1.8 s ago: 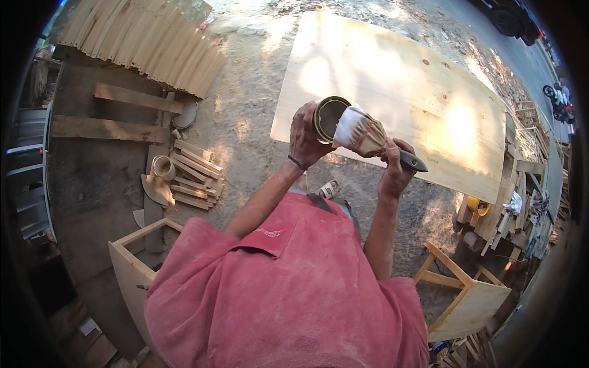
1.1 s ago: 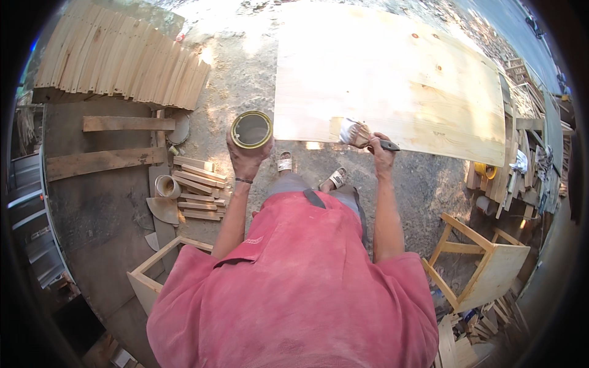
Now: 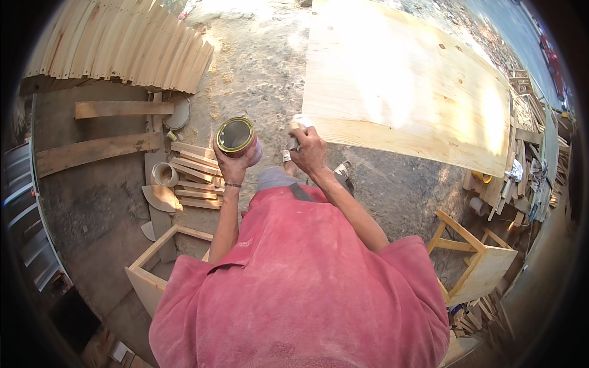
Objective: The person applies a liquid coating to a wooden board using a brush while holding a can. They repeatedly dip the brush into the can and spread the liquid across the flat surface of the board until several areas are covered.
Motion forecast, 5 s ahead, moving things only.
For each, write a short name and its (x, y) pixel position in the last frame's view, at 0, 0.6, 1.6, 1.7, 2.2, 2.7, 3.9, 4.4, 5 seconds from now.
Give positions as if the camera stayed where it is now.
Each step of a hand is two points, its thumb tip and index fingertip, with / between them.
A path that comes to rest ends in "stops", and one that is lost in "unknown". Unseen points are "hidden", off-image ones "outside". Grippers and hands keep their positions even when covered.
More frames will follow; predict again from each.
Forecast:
open metal can with gold rim: (237, 138) (252, 135) (217, 145) (216, 151) (256, 150) (236, 145) (254, 141) (262, 175) (279, 107)
cloth-wrapped brush with dark handle: (297, 131) (421, 148) (324, 63) (321, 45) (314, 108) (329, 39) (341, 56) (343, 10) (328, 125)
left hand: (256, 149)/(217, 133) (271, 146)/(232, 131) (236, 149)/(200, 148) (237, 153)/(200, 155) (275, 153)/(238, 154) (258, 144)/(219, 148) (277, 142)/(235, 142) (282, 173)/(244, 183) (302, 120)/(248, 109)
right hand: (293, 140)/(294, 135) (414, 150)/(416, 143) (325, 59)/(325, 59) (323, 42)/(323, 41) (321, 121)/(313, 118) (331, 36)/(330, 35) (347, 50)/(342, 46) (340, 12)/(335, 9) (334, 129)/(325, 121)

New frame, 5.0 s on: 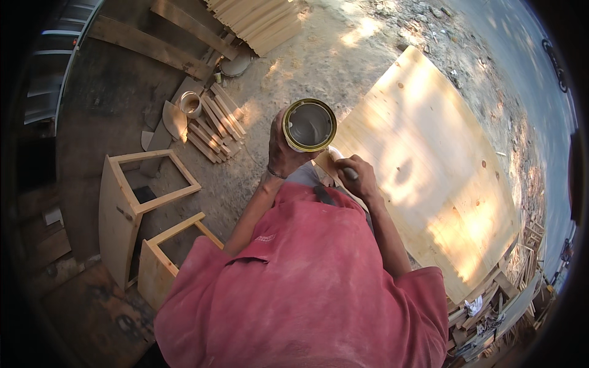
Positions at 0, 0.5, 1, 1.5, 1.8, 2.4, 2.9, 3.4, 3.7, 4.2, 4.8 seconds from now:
open metal can with gold rim: (309, 126) (332, 121) (332, 126) (326, 134) (319, 135) (325, 129) (335, 133) (329, 136) (325, 127) (331, 124) (337, 125)
cloth-wrapped brush with dark handle: (341, 165) (380, 147) (352, 143) (342, 149) (332, 150) (328, 146) (333, 148) (342, 153) (350, 155) (373, 160) (446, 147)
left hand: (321, 148)/(283, 112) (338, 144)/(322, 97) (333, 149)/(321, 103) (326, 157)/(315, 111) (320, 158)/(310, 116) (322, 151)/(318, 108) (327, 153)/(330, 111) (324, 154)/(325, 110) (325, 151)/(319, 103) (324, 151)/(326, 100) (334, 152)/(328, 100)
right hand: (343, 171)/(341, 160) (383, 160)/(394, 150) (337, 135)/(350, 133) (326, 138)/(341, 141) (323, 142)/(335, 142) (318, 137)/(329, 138) (324, 140)/(336, 139) (338, 146)/(345, 147) (358, 159)/(365, 157) (387, 178)/(392, 169) (452, 152)/(452, 148)

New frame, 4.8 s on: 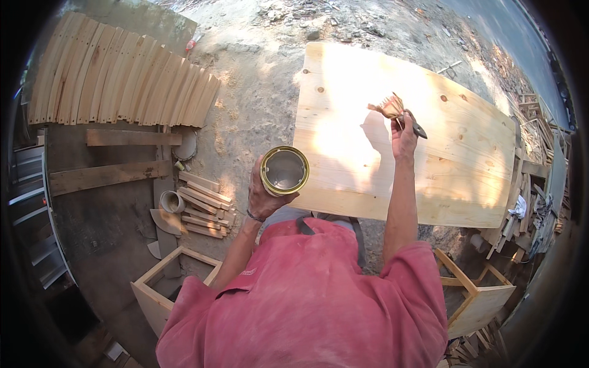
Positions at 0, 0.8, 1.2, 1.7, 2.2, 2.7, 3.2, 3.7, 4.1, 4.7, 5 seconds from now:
open metal can with gold rim: (284, 171) (290, 171) (291, 168) (294, 167) (288, 165) (306, 154) (293, 159) (279, 157) (269, 163) (277, 158) (279, 155)
cloth-wrapped brush with dark handle: (399, 114) (432, 91) (316, 82) (422, 83) (308, 101) (455, 130) (434, 121) (307, 117) (385, 98) (321, 103) (349, 94)
left hand: (297, 195)/(263, 155) (307, 191)/(267, 160) (304, 189)/(266, 156) (309, 189)/(271, 154) (305, 186)/(265, 153) (319, 179)/(286, 139) (309, 183)/(270, 148) (297, 179)/(255, 147) (288, 184)/(246, 155) (292, 179)/(254, 148) unknown
right hand: (406, 116)/(405, 111) (428, 89)/(428, 88) (316, 86)/(315, 81) (415, 82)/(415, 79) (311, 106)/(309, 103) (456, 128)/(458, 128) (426, 123)/(427, 120) (306, 124)/(305, 118) (389, 95)/(389, 94) (321, 113)/(318, 109) (345, 96)/(344, 93)

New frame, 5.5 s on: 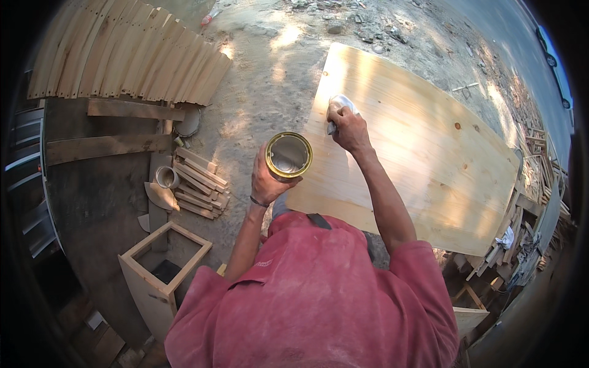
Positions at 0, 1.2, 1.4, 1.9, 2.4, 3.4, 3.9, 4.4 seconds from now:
open metal can with gold rim: (288, 155) (298, 155) (298, 152) (298, 152) (299, 154) (281, 154) (255, 139) (252, 160)
cloth-wrapped brush with dark handle: (337, 113) (329, 128) (329, 128) (330, 128) (330, 128) (342, 93) (314, 151) (315, 126)
left hand: (300, 181)/(266, 142) (308, 179)/(279, 139) (307, 178)/(279, 137) (306, 177)/(280, 136) (306, 179)/(279, 138) (295, 178)/(261, 141) (273, 157)/(236, 130) (271, 175)/(234, 150)
right hand: (335, 128)/(332, 120) (333, 141)/(327, 132) (331, 142)/(326, 133) (331, 140)/(325, 131) (330, 138)/(329, 134) (345, 110)/(338, 94) (310, 148)/(314, 146) (313, 140)/(310, 136)

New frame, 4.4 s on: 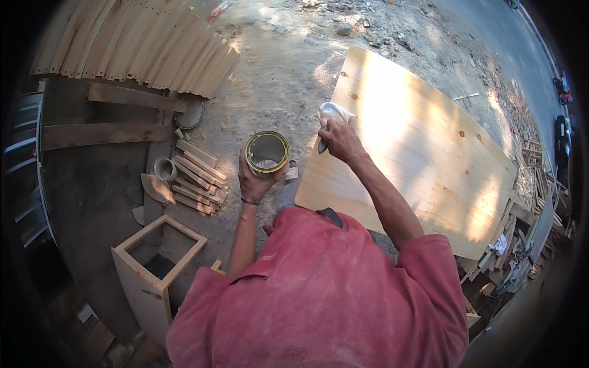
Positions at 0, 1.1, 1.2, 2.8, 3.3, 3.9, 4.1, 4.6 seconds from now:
open metal can with gold rim: (267, 154) (313, 162) (314, 164) (278, 162) (308, 186) (276, 179) (272, 169) (263, 157)
cloth-wrapped brush with dark handle: (329, 124) (351, 187) (351, 186) (317, 171) (389, 207) (444, 225) (407, 205) (365, 209)
left hand: (285, 171)/(248, 142) (322, 183)/(300, 146) (321, 184)/(300, 147) (296, 179)/(276, 152) (309, 204)/(294, 173) (288, 199)/(256, 167) (282, 191)/(253, 154) (272, 180)/(246, 142)
right hand: (327, 137)/(324, 134) (351, 191)/(355, 182) (349, 187)/(353, 179) (322, 166)/(323, 161) (397, 211)/(396, 204) (437, 223)/(441, 220) (400, 206)/(401, 203) (368, 212)/(369, 209)

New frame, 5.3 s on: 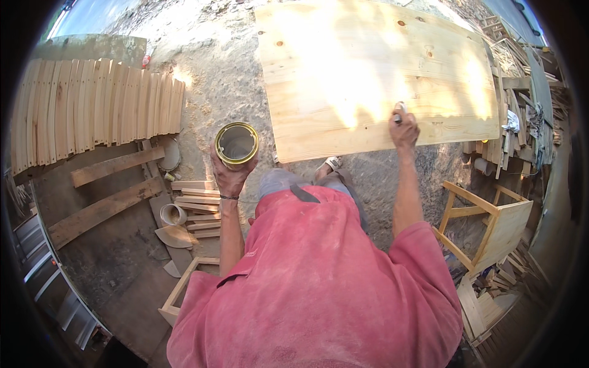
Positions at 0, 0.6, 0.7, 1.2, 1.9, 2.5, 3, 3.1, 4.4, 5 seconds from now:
open metal can with gold rim: (237, 145) (228, 127) (228, 124) (250, 116) (276, 113) (288, 119) (295, 115) (298, 115) (242, 111) (230, 106)
cloth-wrapped brush with dark handle: (399, 114) (378, 97) (408, 97) (347, 97) (315, 108) (311, 119) (321, 126) (324, 127) (429, 75) (302, 94)
left hand: (257, 159)/(216, 138) (249, 142)/(209, 121) (248, 140)/(208, 118) (267, 134)/(223, 109) (288, 131)/(258, 96) (297, 139)/(276, 105) (302, 136)/(290, 102) (305, 135)/(294, 101) (263, 128)/(220, 108) (248, 121)/(209, 104)
right hand: (394, 115)/(394, 114) (379, 94)/(381, 92) (412, 94)/(414, 93) (348, 102)/(347, 98) (323, 102)/(324, 95) (299, 117)/(305, 111) (309, 117)/(314, 117) (312, 117)/(317, 117) (422, 77)/(423, 73) (308, 97)/(307, 93)

